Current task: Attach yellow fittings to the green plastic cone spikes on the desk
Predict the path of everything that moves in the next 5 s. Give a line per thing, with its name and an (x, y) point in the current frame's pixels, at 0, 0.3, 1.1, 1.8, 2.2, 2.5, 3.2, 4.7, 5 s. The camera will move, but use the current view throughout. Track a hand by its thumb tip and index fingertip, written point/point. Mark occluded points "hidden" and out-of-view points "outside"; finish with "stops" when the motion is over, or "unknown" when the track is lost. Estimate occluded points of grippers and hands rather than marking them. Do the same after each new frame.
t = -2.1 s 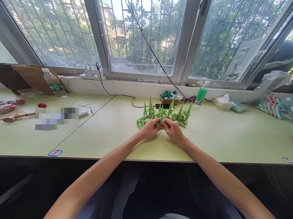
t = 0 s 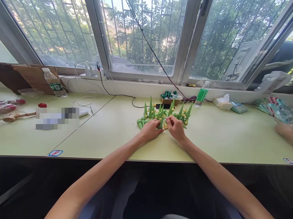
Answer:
small yellow fitting: hidden hidden hidden (163, 126) (164, 126) (164, 126) (164, 126) (166, 119) (165, 119)
left hand: (163, 130)/(158, 129) (163, 130)/(157, 128) (155, 119)/(155, 119) (149, 119)/(148, 118) (150, 122)/(150, 120) (149, 124)/(151, 122) (149, 122)/(150, 123) (159, 120)/(159, 118) (159, 120)/(157, 119)
right hand: (167, 118)/(167, 123) (167, 119)/(167, 123) (167, 124)/(165, 125) (165, 126)/(164, 128) (164, 126)/(163, 128) (164, 126)/(163, 128) (165, 127)/(163, 128) (166, 119)/(166, 121) (165, 120)/(166, 121)

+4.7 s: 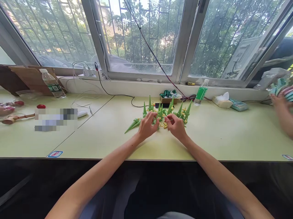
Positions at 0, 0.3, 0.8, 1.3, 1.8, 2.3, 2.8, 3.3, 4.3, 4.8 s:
green plastic cone spike: (155, 118) (158, 115) (161, 121) (156, 117) (157, 117) stops
left hand: (158, 119)/(158, 117) (158, 119)/(156, 118) (160, 125)/(158, 127) (157, 120)/(153, 123) stops
right hand: (165, 118)/(166, 120) (164, 119)/(166, 120) (164, 121)/(163, 122) (164, 121)/(164, 122) (162, 121)/(162, 122) (161, 122)/(160, 122) (161, 121)/(161, 124) (161, 122)/(161, 122) (161, 121)/(161, 125) (161, 122)/(162, 126)

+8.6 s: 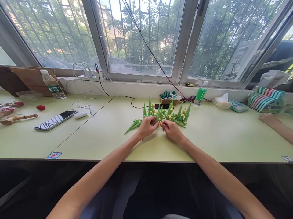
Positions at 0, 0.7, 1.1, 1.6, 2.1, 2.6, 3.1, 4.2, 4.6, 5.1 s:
green plastic cone spike: (158, 116) (158, 116) (158, 116) (158, 116) (157, 116) (158, 119) (159, 122) (159, 120) (159, 120) (157, 116)
left hand: (159, 122)/(155, 125) (159, 121)/(156, 123) (160, 121)/(157, 123) (160, 122)/(156, 124) (160, 121)/(158, 123) (161, 123)/(157, 124) (160, 124)/(160, 123) (161, 124)/(160, 123) (161, 124)/(159, 123) (161, 120)/(156, 124)

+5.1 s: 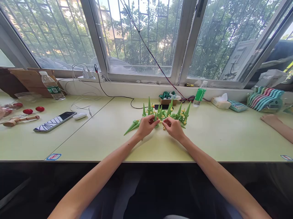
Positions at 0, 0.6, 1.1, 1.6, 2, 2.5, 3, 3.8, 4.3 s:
green plastic cone spike: (157, 116) (160, 118) (160, 117) (160, 117) (160, 119) (163, 119) (162, 121) (162, 121) (161, 119)
left hand: (160, 121)/(155, 124) (161, 125)/(157, 127) (163, 122)/(158, 125) (163, 122)/(158, 126) (162, 123)/(161, 122) (161, 123)/(162, 124) (160, 126)/(163, 124) (159, 122)/(156, 127) (138, 124)/(138, 120)
right hand: (163, 123)/(164, 124) (167, 118)/(166, 122) (168, 118)/(167, 122) (166, 119)/(166, 123) (165, 123)/(164, 125) (165, 125)/(164, 123) stops

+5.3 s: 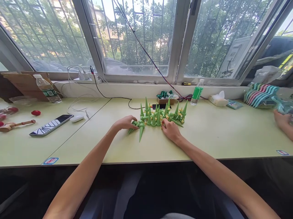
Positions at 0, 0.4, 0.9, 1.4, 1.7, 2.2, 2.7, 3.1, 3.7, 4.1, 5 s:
green plastic cone spike: (131, 130) (135, 130) (138, 129) (137, 131) (137, 131) (137, 131) (137, 131) (137, 131) (137, 131) hidden hidden
green plastic cone spike: (136, 124) (137, 124) (139, 123) (140, 117) (146, 108) (157, 124) (158, 122) (157, 122) (155, 121) (155, 125) (153, 128)
small yellow fitting: (162, 124) (162, 124) (159, 125) (155, 128) (156, 125) (162, 119) (162, 118) (162, 118) (161, 118) (161, 119) (159, 121)
left hand: (139, 129)/(138, 122) (142, 128)/(141, 123) (145, 126)/(142, 123) (146, 116)/(144, 113) (151, 111)/(149, 107) (161, 124)/(160, 121) (161, 126)/(161, 120) (160, 126)/(159, 119) (159, 120)/(156, 115) (157, 117)/(156, 116) (158, 118)/(156, 121)
right hand: (164, 125)/(162, 124) (162, 125)/(161, 125) (160, 126)/(159, 125) (155, 129)/(156, 128) (156, 127)/(156, 126) (162, 120)/(162, 119) (161, 120)/(162, 119) (162, 120)/(162, 119) (161, 120)/(161, 119) (161, 120)/(159, 121) (160, 122)/(158, 122)

